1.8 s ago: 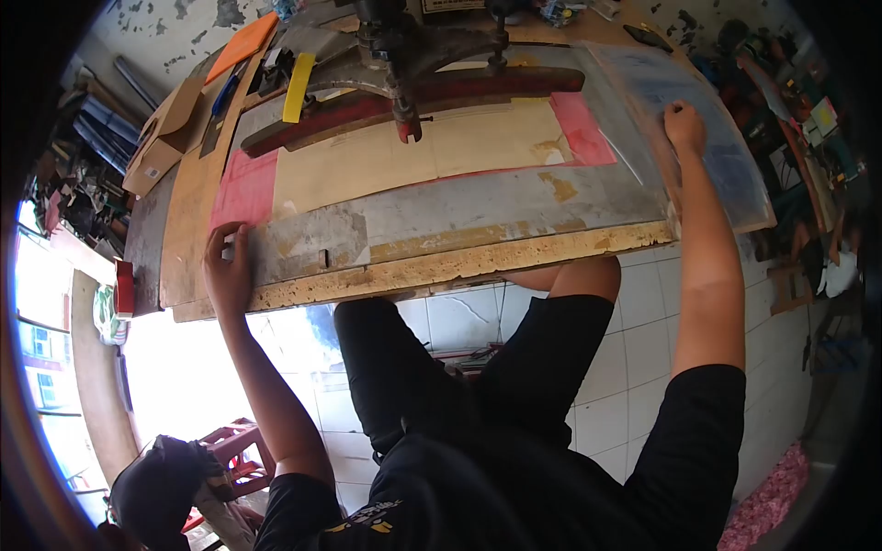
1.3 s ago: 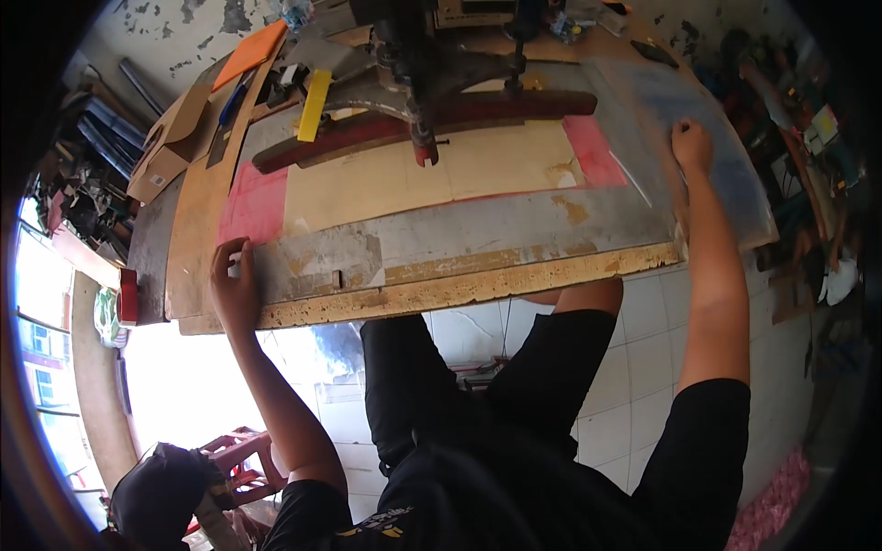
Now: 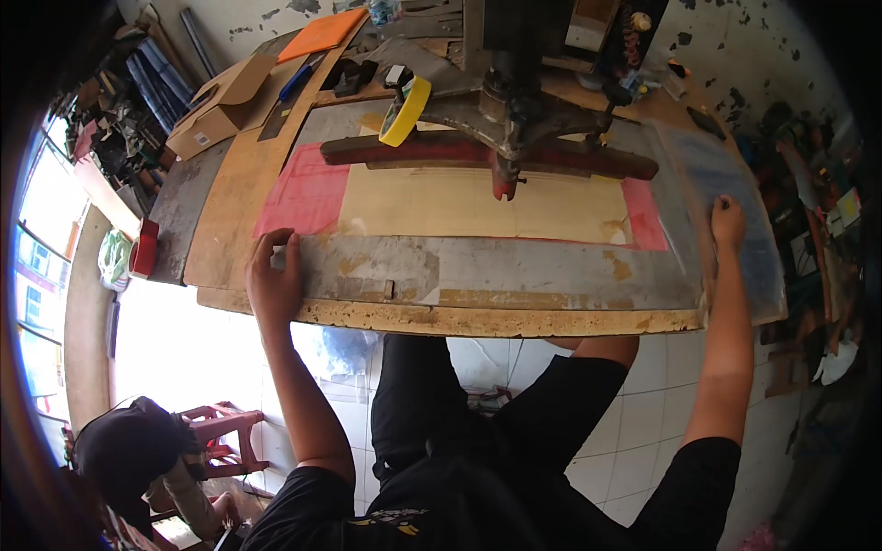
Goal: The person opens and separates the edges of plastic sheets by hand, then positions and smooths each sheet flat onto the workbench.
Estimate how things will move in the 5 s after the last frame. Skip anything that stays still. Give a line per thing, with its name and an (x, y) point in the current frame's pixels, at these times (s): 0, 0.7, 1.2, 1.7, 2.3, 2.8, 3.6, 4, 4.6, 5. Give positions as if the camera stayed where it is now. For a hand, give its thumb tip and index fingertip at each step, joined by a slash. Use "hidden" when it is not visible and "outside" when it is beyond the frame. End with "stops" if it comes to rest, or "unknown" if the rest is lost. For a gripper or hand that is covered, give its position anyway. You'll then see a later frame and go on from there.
clear plastic sheet: (730, 214) (730, 214) (730, 214) (735, 222) (792, 208) (738, 257) (537, 337) (519, 375) (538, 393) (560, 378)
left hand: (294, 237)/(290, 233) (292, 236)/(289, 234) (290, 237)/(287, 233) (289, 238)/(287, 236) (288, 241)/(285, 239) (375, 304)/(363, 277) (452, 307)/(497, 299) (482, 352)/(498, 316) (477, 383)/(487, 367) (448, 365)/(462, 363)
right hand: (718, 198)/(723, 198) (748, 226)/(748, 220) (740, 257)/(747, 250) (742, 256)/(748, 253) (819, 201)/(812, 200) (790, 301)/(778, 293) (501, 415)/(545, 364) (496, 437)/(528, 383) (627, 363)/(612, 347) (708, 356)/(694, 345)

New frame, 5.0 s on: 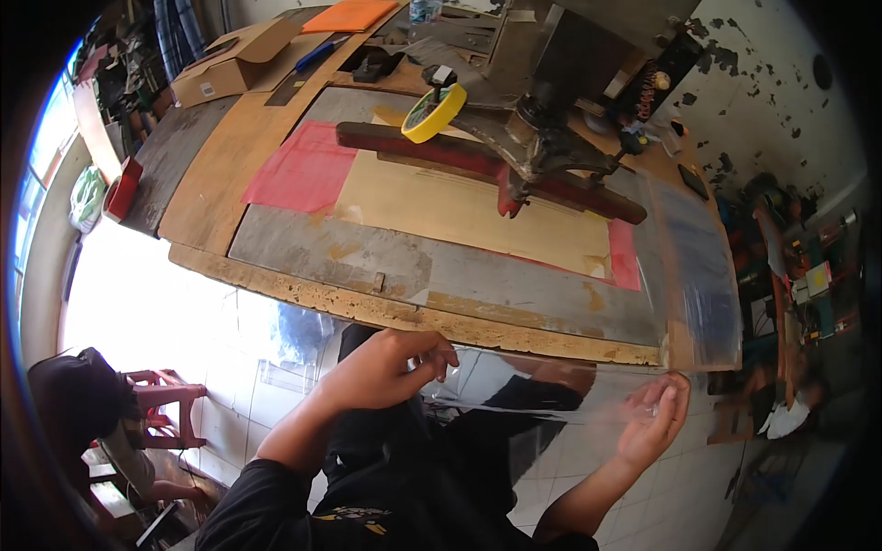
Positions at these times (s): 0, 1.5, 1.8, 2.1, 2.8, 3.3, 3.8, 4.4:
clear plastic sheet: (531, 393) (444, 400) (454, 382) (464, 391) (476, 405) (463, 385) (472, 403) (507, 413)
left hand: (432, 365)/(446, 365) (376, 321)/(361, 331) (353, 298)/(362, 329) (349, 303)/(354, 327) (346, 321)/(352, 346) (390, 308)/(399, 339) (384, 361)/(406, 364) (448, 361)/(469, 370)
right hand: (673, 385)/(661, 375) (562, 425)/(580, 424) (600, 400)/(593, 401) (628, 420)/(619, 419) (646, 415)/(654, 429) (487, 437)/(519, 422) (603, 425)/(602, 427) (644, 412)/(634, 415)

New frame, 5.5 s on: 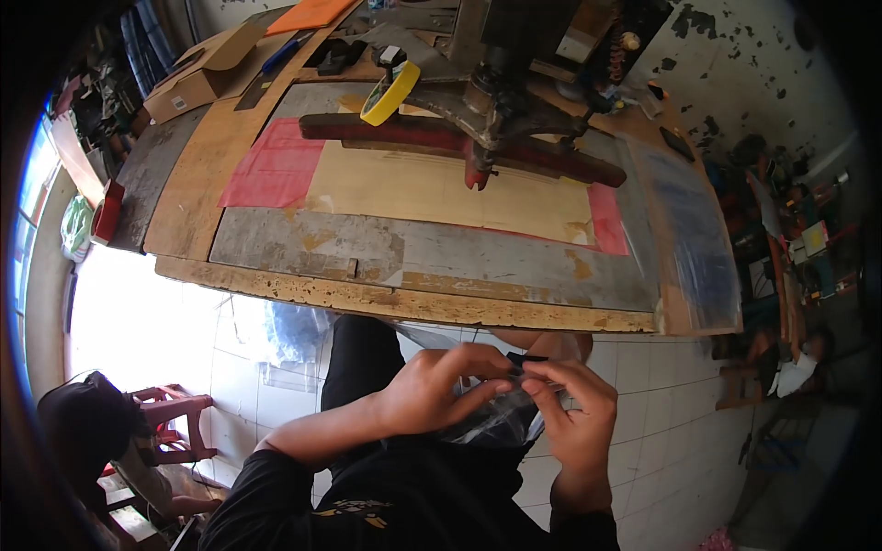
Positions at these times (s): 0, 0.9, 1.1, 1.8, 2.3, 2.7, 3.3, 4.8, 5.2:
clear plastic sheet: (499, 399) (493, 384) (494, 386) (452, 295) (450, 291) (455, 288) (464, 294) (463, 279) (472, 281)
left hand: (504, 389)/(505, 356) (407, 376)/(405, 361) (395, 387)/(390, 364) (365, 190)/(356, 178) (362, 194)/(361, 174) (361, 194)/(364, 187) (356, 190)/(361, 183) (369, 200)/(361, 183) (371, 212)/(366, 212)
right hand: (524, 385)/(531, 364) (598, 339)/(597, 343) (611, 334)/(604, 344) (554, 218)/(555, 228) (563, 216)/(558, 225) (560, 221)/(558, 220) (554, 224)/(554, 226) (565, 240)/(567, 234) (586, 236)/(579, 236)

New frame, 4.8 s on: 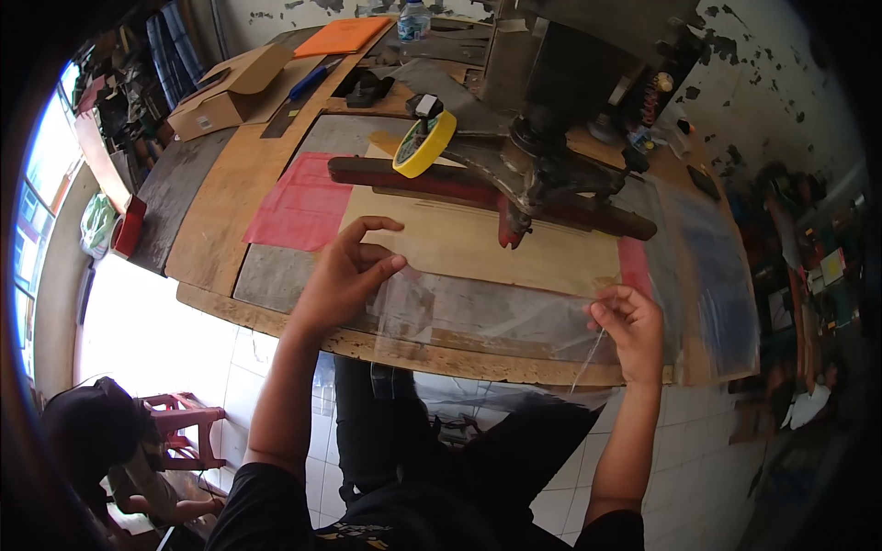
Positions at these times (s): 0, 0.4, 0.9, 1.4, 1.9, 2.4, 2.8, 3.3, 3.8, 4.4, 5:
left hand: (402, 259)/(394, 239) (403, 269)/(397, 267) (402, 269)/(403, 269) (402, 275)/(410, 265) (402, 268)/(417, 267) (402, 266)/(411, 264) (403, 266)/(410, 263) (405, 270)/(414, 268) stops
right hand: (595, 303)/(597, 295) (616, 301)/(609, 299) (627, 296)/(613, 299) (620, 290)/(609, 294) (620, 293)/(610, 295) stops

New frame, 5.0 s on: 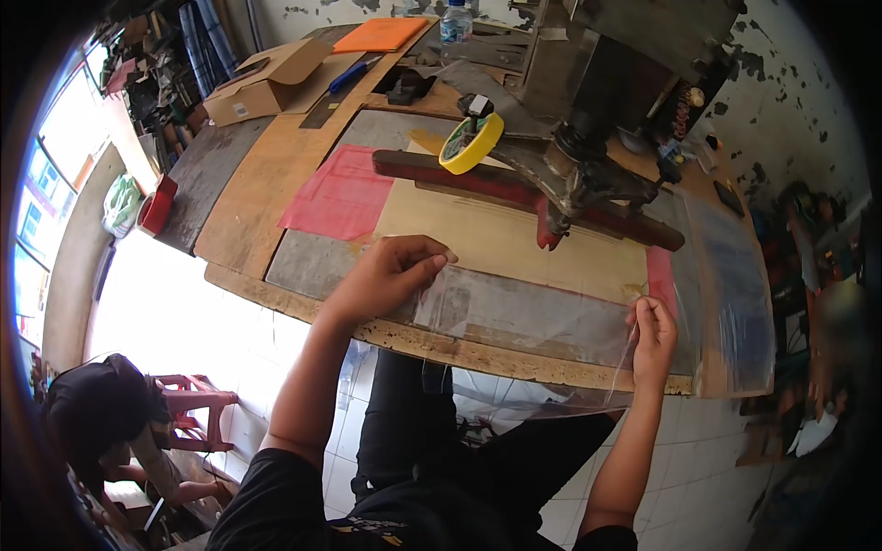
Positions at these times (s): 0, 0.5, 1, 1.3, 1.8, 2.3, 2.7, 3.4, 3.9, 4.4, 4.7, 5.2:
clear plastic sheet: (526, 342) (526, 339) (573, 377) (624, 443) (633, 435) (591, 462) (476, 451) (457, 429) (527, 474) (552, 457) stops
left hand: (444, 261)/(449, 264) (438, 249)/(446, 228) (437, 351)/(429, 344) (500, 530)/(484, 503) (513, 480)/(517, 412) (510, 459)/(507, 427) (459, 422)/(432, 418) (448, 365)/(427, 412) (518, 434)/(521, 448) (568, 456)/(581, 444) (564, 449)/(580, 426) (488, 424)/(480, 400)
right hand: (642, 301)/(632, 307) (644, 299)/(634, 305) (719, 391)/(708, 382) (749, 464)/(747, 439) (752, 489)/(766, 467) outside/(785, 509) (574, 509)/(639, 444) (546, 433)/(557, 433) (655, 452)/(656, 453) (559, 466)/(595, 423) (572, 441)/(588, 420) (625, 426)/(632, 419)

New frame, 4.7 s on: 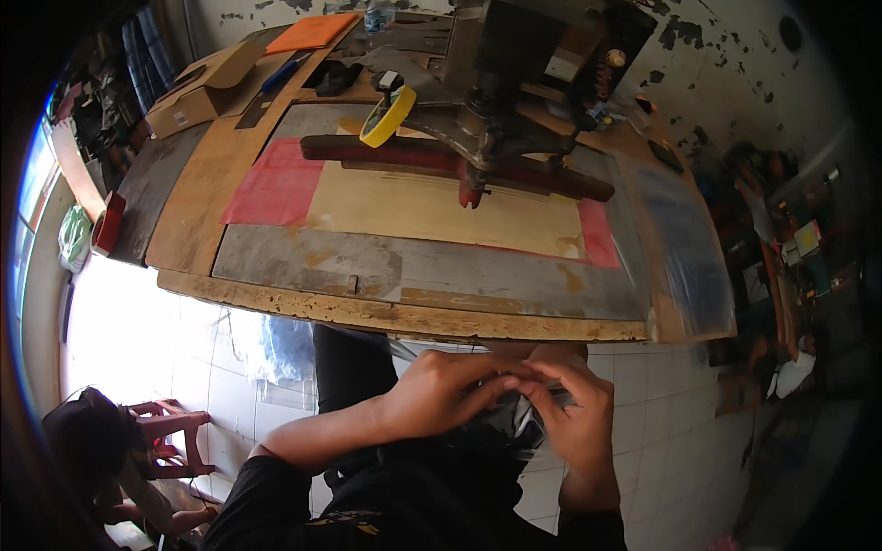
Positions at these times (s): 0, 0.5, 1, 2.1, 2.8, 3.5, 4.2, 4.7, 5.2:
clear plastic sheet: (499, 406) (503, 403) (499, 396) (471, 337) (469, 337) (470, 339) (472, 338) (475, 341) (481, 345)
left hand: (512, 395)/(523, 370) (435, 384)/(425, 362) (395, 365)/(387, 354) (391, 265)/(391, 235) (391, 265)/(387, 235) stops
right hand: (520, 387)/(532, 364) (573, 366)/(580, 359) (601, 346)/(601, 344) (569, 273)/(564, 264) (570, 274)/(563, 264) (570, 274)/(563, 263) (560, 287)/(557, 268) (573, 293)/(574, 293) (587, 300)/(586, 302)

